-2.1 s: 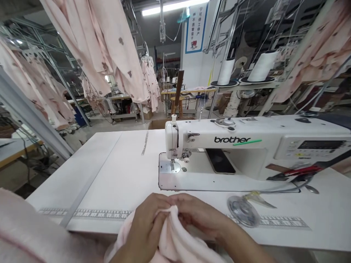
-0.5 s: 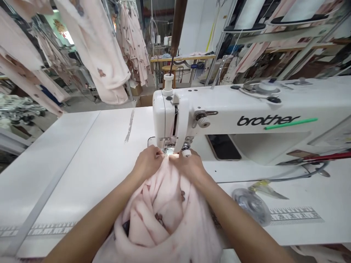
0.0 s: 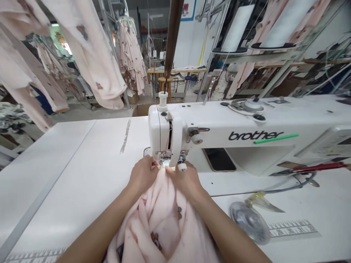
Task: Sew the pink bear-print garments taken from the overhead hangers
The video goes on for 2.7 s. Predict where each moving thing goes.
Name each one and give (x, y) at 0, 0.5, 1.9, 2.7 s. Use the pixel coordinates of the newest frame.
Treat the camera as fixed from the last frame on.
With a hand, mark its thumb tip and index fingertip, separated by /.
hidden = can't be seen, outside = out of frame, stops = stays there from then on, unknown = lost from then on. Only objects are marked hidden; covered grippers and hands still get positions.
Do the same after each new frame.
pink bear-print garment: (162, 223) (158, 224) (159, 221) (161, 201)
right hand: (169, 165)/(170, 169) (170, 165)/(170, 169) (170, 162)/(169, 164) (174, 159)/(170, 163)

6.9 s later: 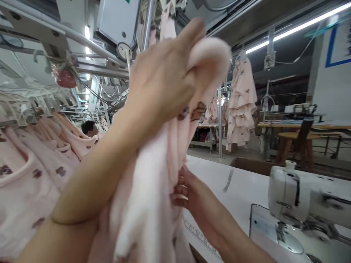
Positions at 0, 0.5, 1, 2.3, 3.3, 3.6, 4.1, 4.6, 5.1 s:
pink bear-print garment: (156, 168) (213, 243) outside outside outside outside outside outside outside
left hand: (180, 65)/(196, 36) (208, 203)/(199, 190) outside outside (295, 236)/(280, 235) (285, 230)/(282, 234) (282, 232)/(281, 236) (278, 228)/(281, 233) (275, 224)/(279, 230)
right hand: (177, 181)/(171, 180) (280, 240)/(276, 257) outside outside (302, 243)/(302, 249) (301, 244)/(306, 251) (311, 251)/(307, 250) (315, 251)/(308, 250) (315, 250)/(309, 248)

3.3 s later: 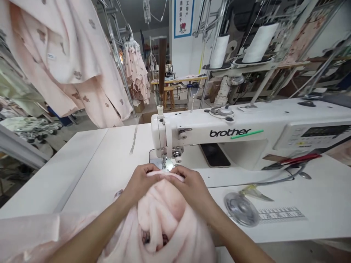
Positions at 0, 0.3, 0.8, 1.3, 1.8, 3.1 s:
left hand: (166, 174)/(160, 178) (162, 168)/(162, 170) (162, 167)/(162, 170) (160, 166)/(162, 169) (159, 165)/(161, 166) (160, 160)/(160, 163)
right hand: (169, 174)/(170, 178) (170, 168)/(172, 172) (174, 167)/(173, 168) (175, 166)/(173, 167) (175, 165)/(173, 165) (172, 160)/(173, 162)

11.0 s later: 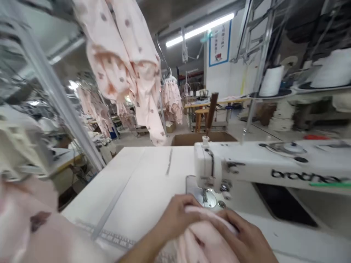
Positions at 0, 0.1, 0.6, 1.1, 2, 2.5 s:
pink bear-print garment: (203, 241) (208, 254) outside outside outside outside
left hand: (206, 218)/(202, 215) (206, 209)/(202, 211) (202, 198)/(203, 201) (200, 196)/(202, 198) (199, 193)/(201, 194) (199, 191)/(199, 192)
right hand: (213, 213)/(217, 225) (212, 208)/(218, 222) (216, 202)/(217, 205) (217, 201)/(216, 201) (216, 198)/(216, 202) (216, 197)/(215, 200)

